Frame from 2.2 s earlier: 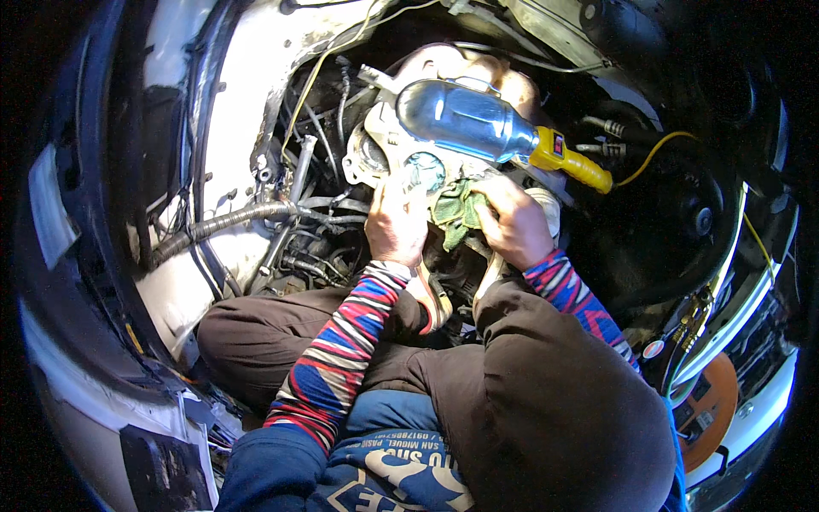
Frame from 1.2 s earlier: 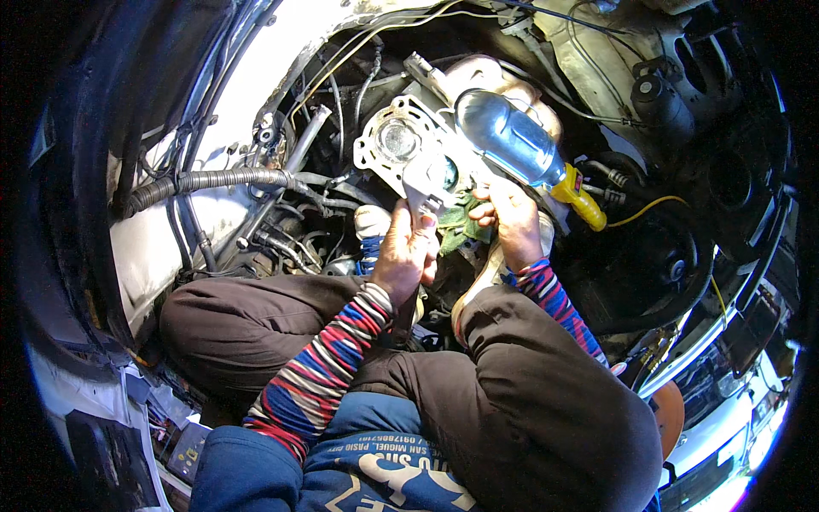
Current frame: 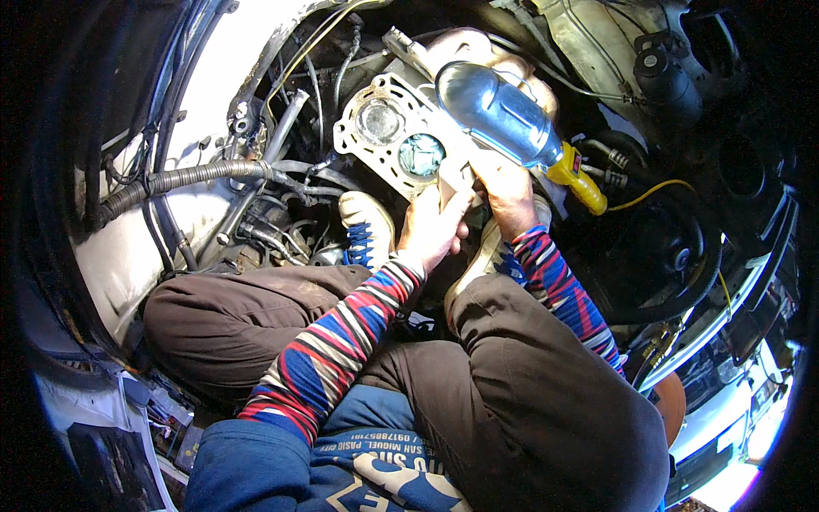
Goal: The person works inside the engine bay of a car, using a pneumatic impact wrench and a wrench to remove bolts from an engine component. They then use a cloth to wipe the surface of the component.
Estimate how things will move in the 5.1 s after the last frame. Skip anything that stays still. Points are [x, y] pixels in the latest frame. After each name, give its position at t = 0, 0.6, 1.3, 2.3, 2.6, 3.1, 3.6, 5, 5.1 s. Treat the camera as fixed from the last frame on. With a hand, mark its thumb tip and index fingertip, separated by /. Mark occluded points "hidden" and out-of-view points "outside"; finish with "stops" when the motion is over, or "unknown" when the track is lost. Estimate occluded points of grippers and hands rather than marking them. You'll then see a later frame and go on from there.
adjustable wrench: [448, 211] [428, 207] [406, 180] [414, 161] [423, 210] [441, 216] [453, 216] [424, 206] [423, 206]
left hand: [466, 195]/[462, 202] [449, 193]/[444, 179] [441, 180]/[444, 163] [444, 189]/[447, 170] [451, 202]/[440, 213] [467, 203]/[467, 207] [475, 201]/[474, 213] [452, 196]/[453, 189] [450, 197]/[450, 191]
right hand: [474, 160]/[466, 161] [432, 157]/[436, 149] [441, 146]/[446, 139] [490, 178]/[480, 171] [483, 181]/[474, 177] [475, 181]/[466, 172] [481, 177]/[475, 164] [437, 149]/[435, 140] [439, 150]/[436, 139]

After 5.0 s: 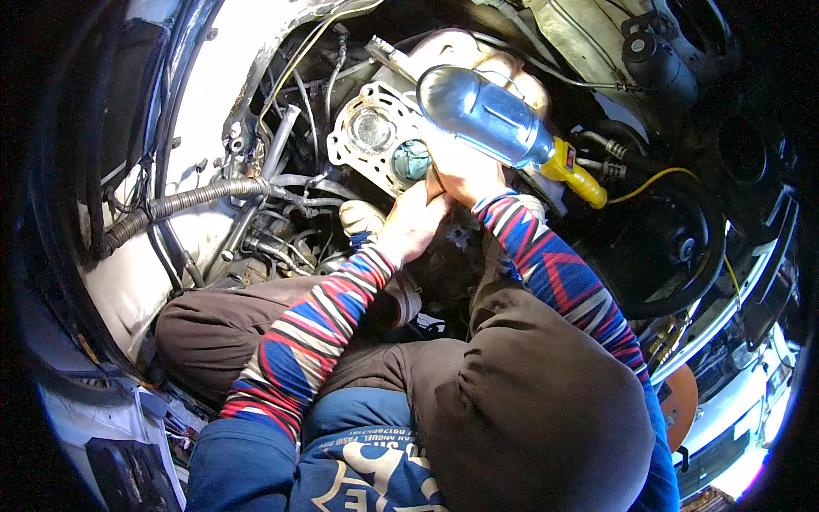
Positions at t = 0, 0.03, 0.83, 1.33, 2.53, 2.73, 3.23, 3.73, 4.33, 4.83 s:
adjustable wrench: [422, 207] [421, 208] [373, 155] [402, 158] [453, 216] [444, 212] [441, 212] [417, 197] [392, 170] [395, 161]
left hand: [449, 195]/[451, 188] [447, 197]/[448, 190] [434, 175]/[437, 163] [433, 184]/[430, 168] [466, 188]/[463, 207] [462, 193]/[454, 195] [458, 195]/[457, 188] [446, 193]/[442, 194] [433, 179]/[427, 180] [432, 190]/[439, 168]
right hand: [431, 149]/[428, 140] [433, 151]/[430, 140] [432, 142]/[448, 139] [463, 170]/[458, 166] [462, 163]/[462, 167] [455, 163]/[454, 152] [412, 156]/[410, 148] [438, 146]/[436, 136] [440, 141]/[441, 139] [454, 159]/[441, 164]

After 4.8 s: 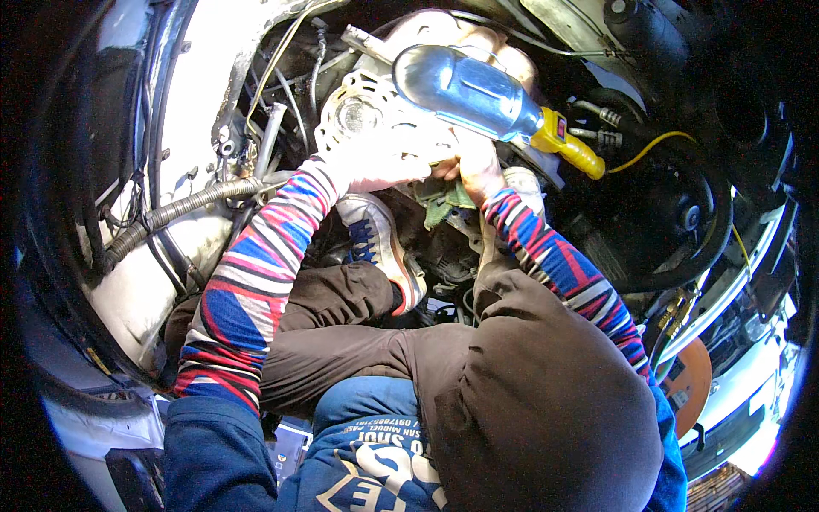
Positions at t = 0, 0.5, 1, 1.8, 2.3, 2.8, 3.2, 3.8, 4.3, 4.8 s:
adjustable wrench: [384, 151] [400, 187] [439, 196] [451, 203] [446, 201] [415, 188] [393, 170] [375, 152] [395, 179] [440, 202]
left hand: [423, 177]/[430, 154] [429, 192]/[426, 185] [458, 176]/[452, 200] [466, 173]/[463, 175] [456, 176]/[461, 175] [442, 179]/[441, 175] [428, 171]/[426, 171] [421, 168]/[423, 158] [420, 176]/[416, 189] [461, 177]/[457, 203]
right hand: [445, 144]/[433, 150] [473, 152]/[465, 145] [460, 159]/[459, 150] [444, 138]/[439, 129] [416, 134]/[406, 121] [429, 126]/[430, 118] [428, 125]/[432, 123] [432, 125]/[427, 122] [471, 151]/[461, 153] [466, 155]/[460, 146]

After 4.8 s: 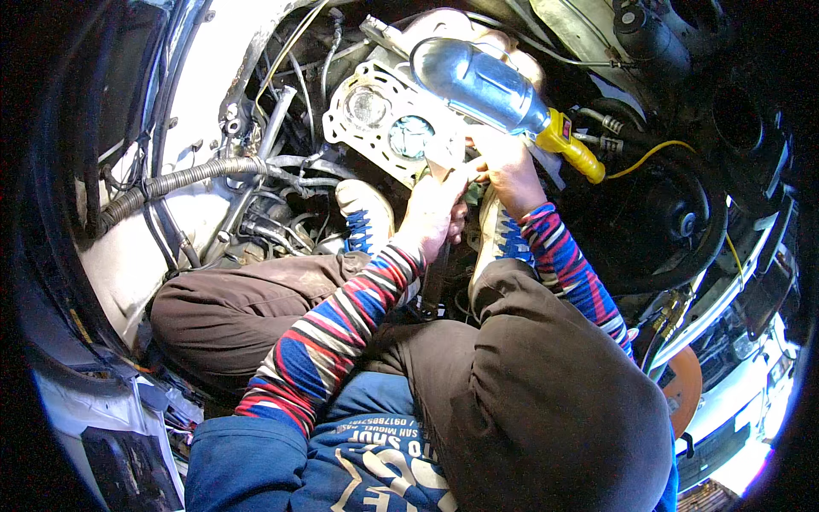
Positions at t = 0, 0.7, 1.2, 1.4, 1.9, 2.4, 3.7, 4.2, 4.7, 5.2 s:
adjustable wrench: [443, 195] [453, 208] [465, 206] [465, 213] [428, 205] [410, 192] [386, 158] [390, 156] [371, 167] [451, 197]
left hand: [465, 172]/[459, 197] [457, 177]/[463, 167] [468, 175]/[472, 193] [469, 179]/[472, 194] [455, 183]/[453, 192] [443, 180]/[443, 186] [433, 167]/[437, 161] [437, 169]/[442, 150] [397, 139]/[401, 166] [467, 181]/[468, 194]
right hand: [470, 152]/[465, 143] [433, 147]/[436, 131] [404, 153]/[411, 148] [399, 169]/[409, 155] [408, 143]/[403, 132] [411, 136]/[409, 115] [430, 121]/[433, 119] [494, 205]/[487, 186] [565, 266]/[497, 261] [489, 162]/[481, 145]

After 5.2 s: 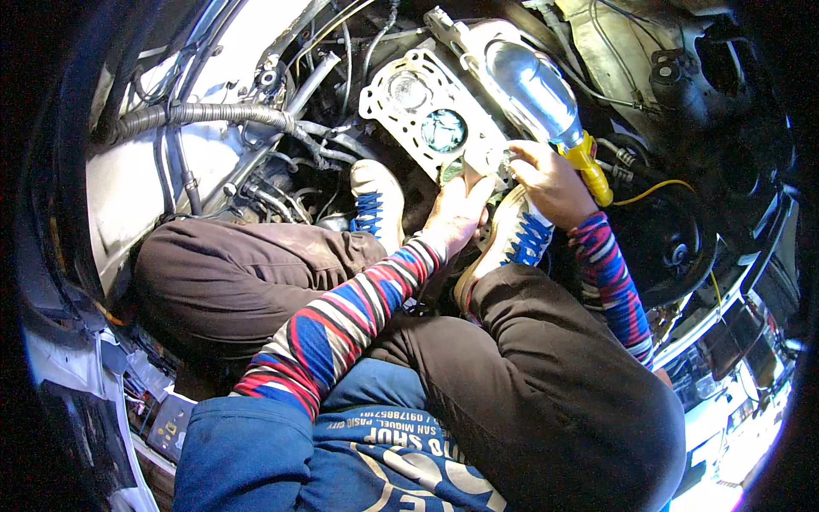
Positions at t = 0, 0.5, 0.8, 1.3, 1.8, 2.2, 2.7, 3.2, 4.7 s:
adjustable wrench: [470, 195] [486, 201] [472, 199] [438, 180] [443, 176] hidden hidden hidden [435, 167]
left hand: [488, 182]/[485, 195] [500, 168]/[503, 185] [489, 190]/[483, 189] [472, 173]/[453, 163] [468, 165]/[464, 176] [450, 172]/[450, 172] [420, 151]/[423, 148] [432, 163]/[426, 146] [446, 174]/[436, 151]
right hand: [516, 167]/[509, 151] [501, 151]/[497, 140] [502, 160]/[498, 148] [495, 154]/[490, 161] [492, 155]/[490, 156] [464, 152]/[471, 143] [416, 118]/[426, 110] [419, 121]/[438, 119] [456, 118]/[457, 110]

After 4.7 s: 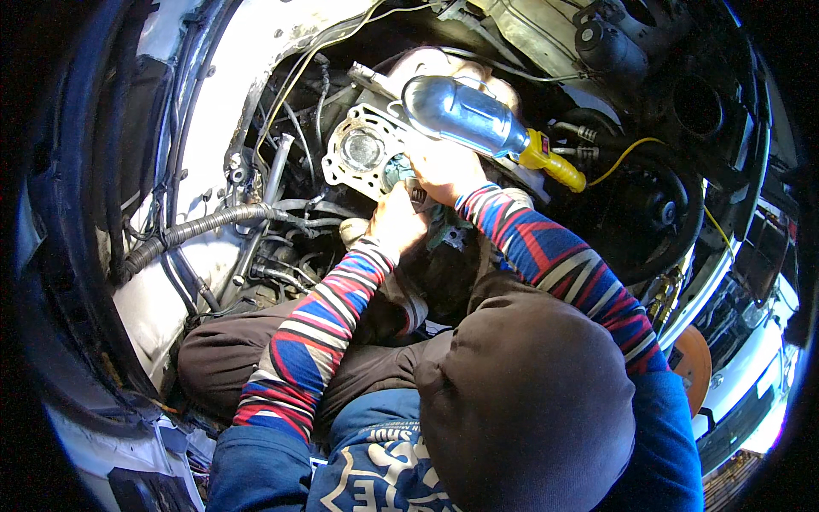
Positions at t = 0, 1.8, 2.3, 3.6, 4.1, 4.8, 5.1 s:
adjustable wrench: [409, 207] [396, 215] [429, 223] [410, 215] [399, 205] [400, 190] [409, 224]
left hand: [423, 210]/[408, 191] [407, 210]/[404, 203] [443, 208]/[443, 210] [431, 202]/[431, 190] [426, 200]/[429, 182] [426, 198]/[419, 201] [417, 195]/[430, 210]
right hand: [412, 158]/[411, 149] [472, 182]/[458, 170] [452, 170]/[442, 156] [402, 158]/[420, 165] [408, 150]/[419, 160] [454, 139]/[440, 149] [497, 163]/[478, 177]

